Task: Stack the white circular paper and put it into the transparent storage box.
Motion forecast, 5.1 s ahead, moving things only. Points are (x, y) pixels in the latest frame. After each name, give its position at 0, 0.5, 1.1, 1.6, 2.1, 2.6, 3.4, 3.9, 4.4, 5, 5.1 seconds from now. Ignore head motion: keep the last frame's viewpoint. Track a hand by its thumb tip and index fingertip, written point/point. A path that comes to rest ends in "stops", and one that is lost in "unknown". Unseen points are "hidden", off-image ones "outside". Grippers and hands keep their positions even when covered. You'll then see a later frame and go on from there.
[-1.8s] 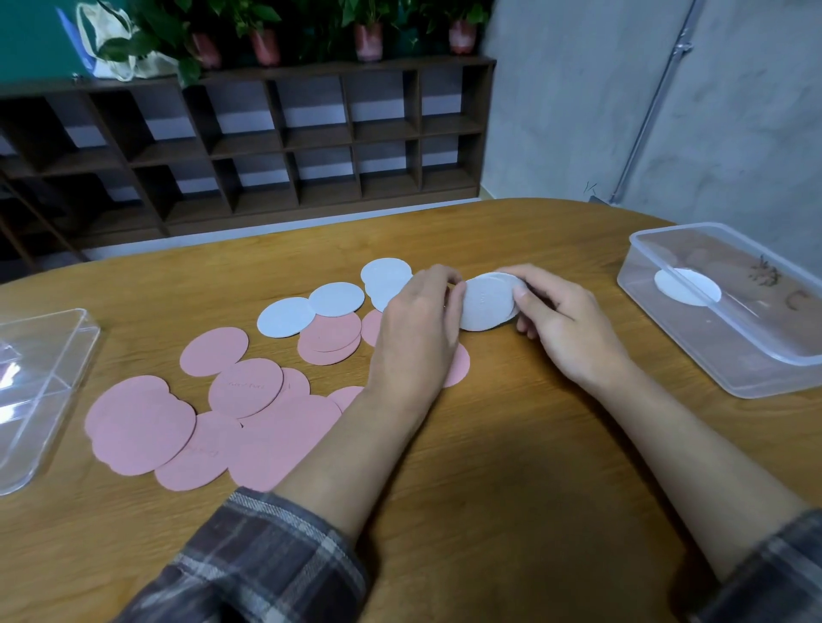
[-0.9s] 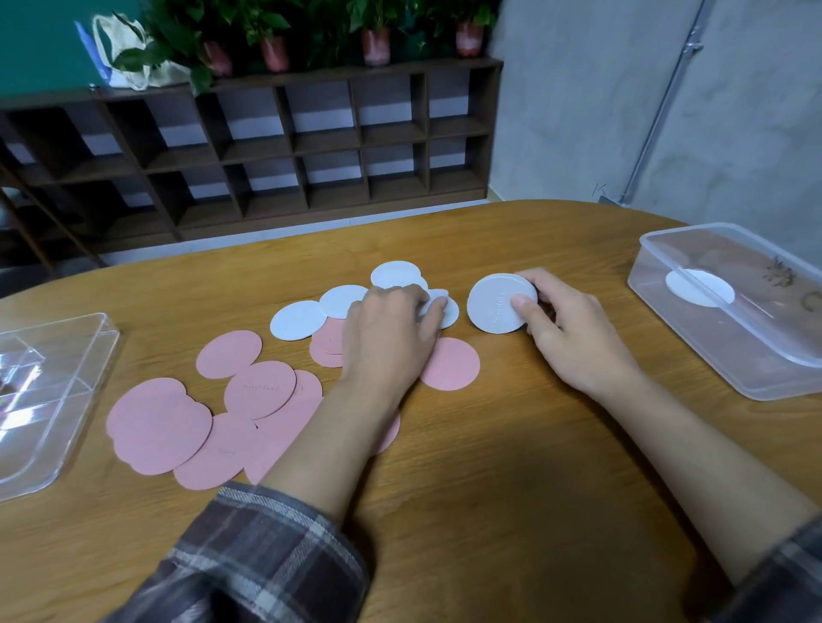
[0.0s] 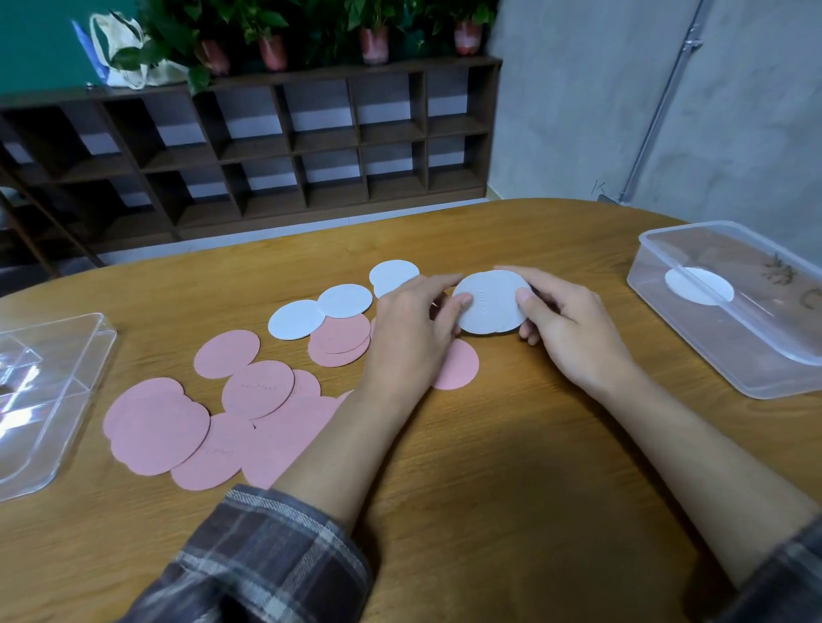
stack of white paper circles: (496, 301) (501, 301) (509, 294) (491, 302) (501, 301) (509, 296) (488, 307) (490, 307) (515, 295) (514, 295) (522, 293)
white paper circle: hidden (436, 309) (463, 306) (485, 309) hidden hidden hidden hidden hidden hidden hidden
white paper circle: (400, 284) (400, 284) (400, 284) (400, 284) (427, 297) (452, 289) (484, 312) hidden hidden hidden hidden
white paper circle: (393, 274) (393, 274) (393, 274) (393, 274) (393, 274) (393, 274) (393, 274) (396, 274) (447, 307) (460, 297) (464, 294)
left hand: (464, 290)/(464, 276) (458, 316)/(437, 301) (455, 281)/(453, 295) (469, 299)/(455, 294) (444, 311)/(424, 294) (448, 283)/(444, 298) (470, 297)/(467, 287) (433, 301)/(407, 278) (458, 316)/(449, 294) (436, 276)/(440, 286) (429, 274)/(436, 283)
right hand: (524, 286)/(496, 266) (519, 294)/(500, 278) (525, 290)/(506, 268) (523, 284)/(487, 272) (518, 299)/(501, 274) (526, 292)/(506, 266) (511, 295)/(489, 267) (509, 300)/(495, 265) (535, 287)/(526, 257) stops

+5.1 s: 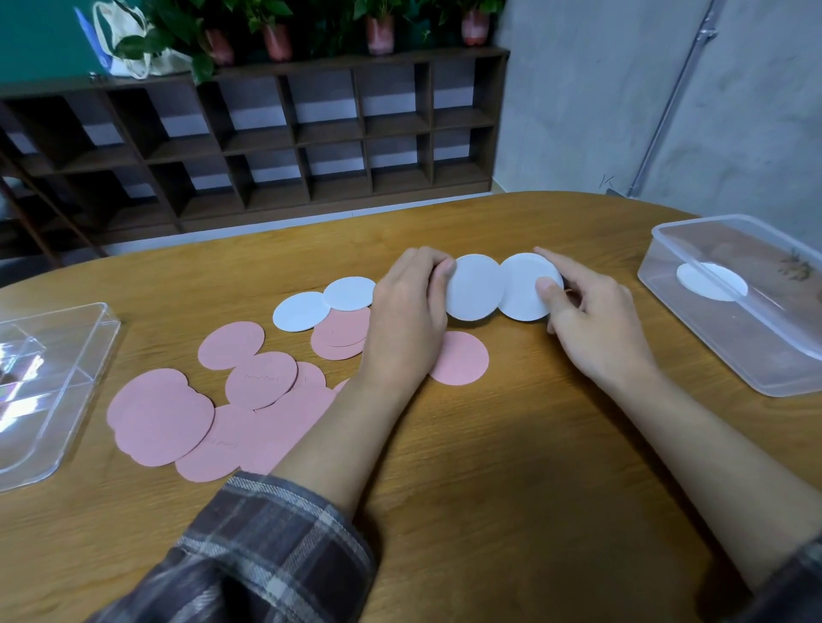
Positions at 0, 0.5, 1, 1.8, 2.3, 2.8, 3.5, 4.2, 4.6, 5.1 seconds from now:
stack of white paper circles: (530, 286) (499, 300) (498, 300) (501, 299) (510, 294) (488, 299) (488, 302) (400, 330) (354, 318) (220, 338)
white paper circle: (473, 286) (496, 302) hidden hidden hidden hidden hidden hidden hidden hidden
white paper circle: (349, 293) (349, 293) (373, 289) (412, 284) (474, 296) (486, 301) hidden hidden hidden hidden
white paper circle: (301, 311) (301, 311) (301, 311) (301, 311) (301, 311) (301, 311) (301, 311) (296, 326) (268, 327) (207, 345)
left hand: (436, 266)/(443, 276) (473, 294)/(479, 279) (413, 277)/(393, 263) (401, 256)/(395, 278) (462, 284)/(454, 288) (476, 291)/(464, 261) (407, 285)/(389, 265) (307, 327)/(300, 329) (244, 297)/(256, 308) (188, 346)/(194, 312)
right hand: (547, 278)/(536, 245) (533, 278)/(502, 255) (516, 295)/(500, 269) (518, 294)/(503, 266) (523, 287)/(516, 247) (524, 286)/(497, 254) (502, 302)/(491, 287) (414, 327)/(403, 310) (364, 315)/(355, 296) (251, 321)/(213, 289)

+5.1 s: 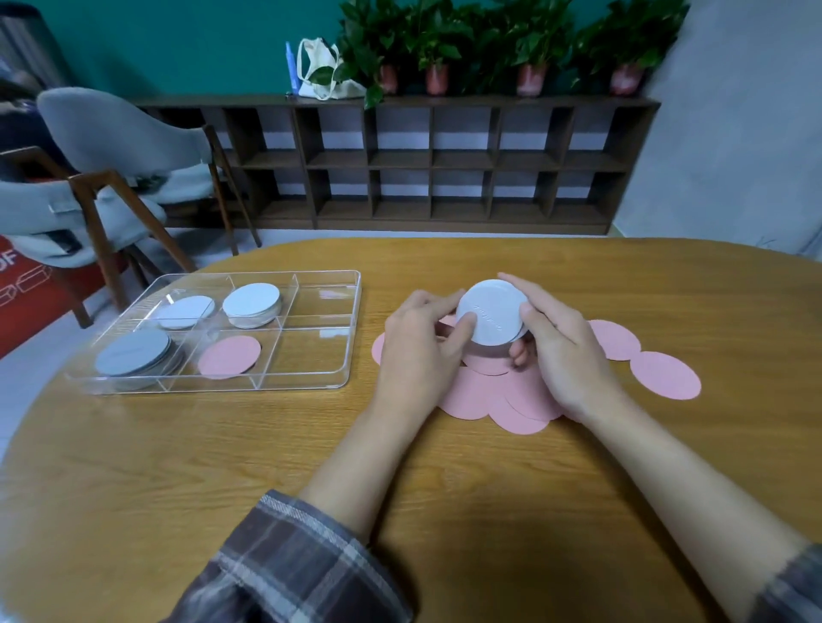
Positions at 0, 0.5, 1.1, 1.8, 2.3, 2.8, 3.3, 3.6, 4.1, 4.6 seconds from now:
stack of white paper circles: (493, 312) (495, 329) (496, 336) (426, 351) (241, 313) (157, 284) (183, 297) (185, 301) stops
left hand: (469, 314)/(471, 289) (478, 331)/(470, 299) (469, 336)/(474, 314) (399, 353)/(402, 339) (205, 316)/(206, 312) (117, 275)/(119, 275) (146, 287)/(150, 295) (154, 293)/(152, 296) (165, 301)/(158, 307) (217, 290)/(216, 252)
right hand: (526, 303)/(498, 274) (513, 331)/(500, 304) (513, 339)/(499, 311) (444, 351)/(438, 329) (258, 309)/(266, 294) (163, 272)/(174, 261) (187, 285)/(198, 286) (186, 289)/(203, 293) (199, 294)/(209, 300) (232, 280)/(225, 256)

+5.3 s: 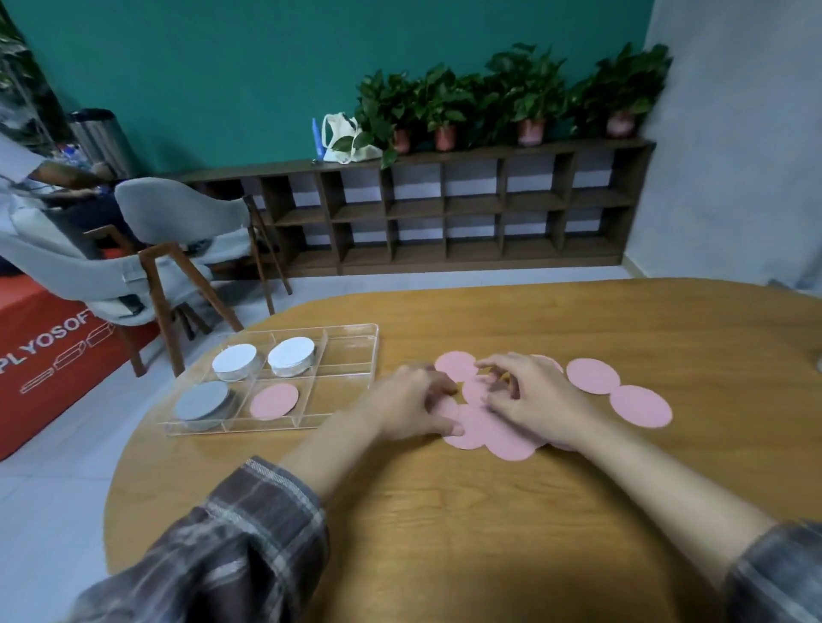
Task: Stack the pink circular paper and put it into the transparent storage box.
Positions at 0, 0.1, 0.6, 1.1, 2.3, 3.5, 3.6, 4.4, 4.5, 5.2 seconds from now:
stack of pink paper circles: hidden hidden hidden (478, 397) (469, 395) (491, 385) (491, 386) (494, 384) (494, 385) (479, 392)
pink paper circle: hidden hidden (434, 397) (478, 397) hidden hidden hidden hidden hidden hidden
pink paper circle: (466, 429) (466, 429) (466, 429) (466, 429) (466, 429) (466, 429) (466, 429) (462, 423) (461, 421) (475, 398)
left hand: (462, 429)/(455, 386) (463, 425)/(453, 387) (445, 387)/(443, 393) (451, 385)/(452, 387) (447, 384)/(445, 386) (434, 371)/(438, 378) (448, 379)/(446, 383) (476, 438)/(462, 402) (469, 430)/(456, 400) (455, 390)/(447, 390)
right hand: (487, 395)/(472, 368) (491, 406)/(479, 377) (489, 400)/(478, 377) (485, 392)/(473, 388) (489, 382)/(470, 379) (502, 381)/(484, 369) (501, 381)/(482, 370) (506, 379)/(492, 370) (506, 379)/(492, 371) (499, 378)/(474, 376)

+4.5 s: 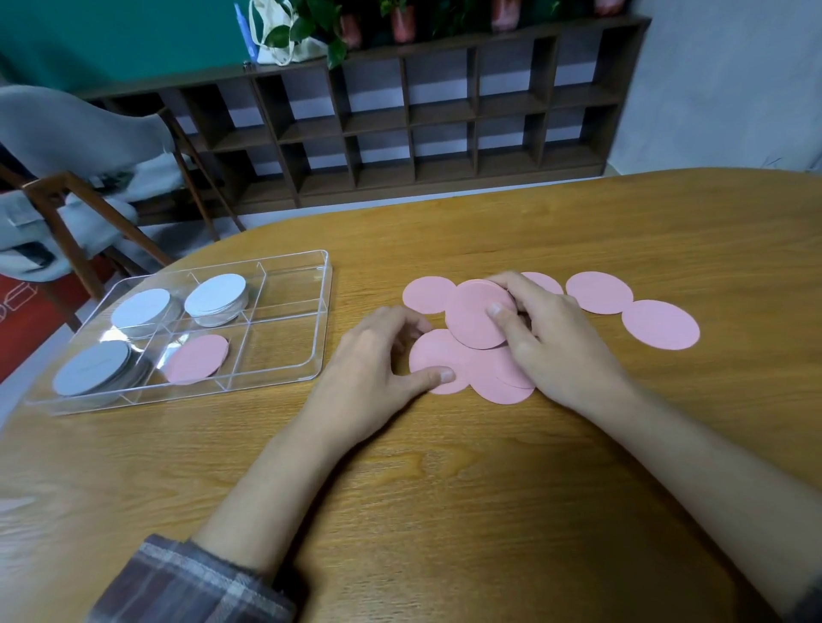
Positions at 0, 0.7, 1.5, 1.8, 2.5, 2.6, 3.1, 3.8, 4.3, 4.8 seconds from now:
stack of pink paper circles: (480, 313) (462, 324) (537, 290) (588, 300) (544, 312) (534, 320) (558, 306) (557, 311) (529, 326) (564, 305)
pink paper circle: (441, 361) (457, 332) hidden hidden hidden hidden hidden hidden hidden hidden
pink paper circle: (506, 365) (506, 365) (506, 365) (526, 370) (532, 319) (526, 326) hidden hidden hidden hidden
pink paper circle: (502, 380) (502, 380) (502, 380) (502, 380) (502, 380) (502, 380) (511, 378) (511, 325) (523, 328) hidden
left hand: (451, 374)/(432, 337) (430, 324)/(419, 325) (528, 404)/(508, 352) (534, 395)/(512, 369) (504, 301)/(498, 319) (500, 305)/(486, 328) (557, 414)/(530, 356) (504, 315)/(498, 310) (513, 319)/(498, 337) (495, 341)/(485, 318)
right hand: (496, 305)/(477, 296) (487, 304)/(454, 305) (551, 278)/(532, 273) (601, 291)/(579, 289) (561, 295)/(536, 291) (540, 317)/(522, 296) (569, 302)/(556, 279) (569, 302)/(542, 294) (539, 327)/(517, 289) (579, 303)/(557, 271)

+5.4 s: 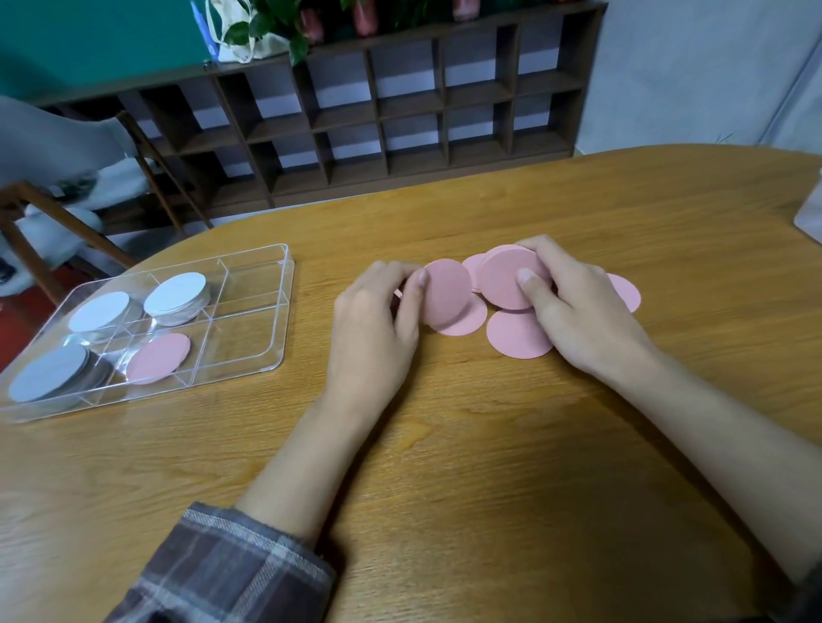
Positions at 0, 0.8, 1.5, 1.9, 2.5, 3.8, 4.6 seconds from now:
stack of pink paper circles: (512, 277) (479, 300) (512, 288) (512, 287) (513, 285) (509, 289) (491, 296)
pink paper circle: (441, 292) (476, 303) hidden hidden hidden hidden hidden
pink paper circle: (389, 279) (389, 279) (400, 288) (404, 298) (416, 292) hidden hidden
pink paper circle: (461, 316) (461, 316) (461, 316) (461, 316) (461, 316) (453, 292) (472, 305)
left hand: (415, 272)/(424, 282) (457, 297)/(466, 300) (429, 312)/(416, 292) (409, 308)/(406, 302) (390, 266)/(389, 277) (442, 292)/(443, 307) (455, 287)/(436, 292)
right hand: (526, 273)/(507, 263) (490, 302)/(469, 268) (523, 281)/(495, 254) (519, 282)/(500, 266) (519, 279)/(501, 262) (518, 292)/(496, 267) (500, 271)/(477, 274)

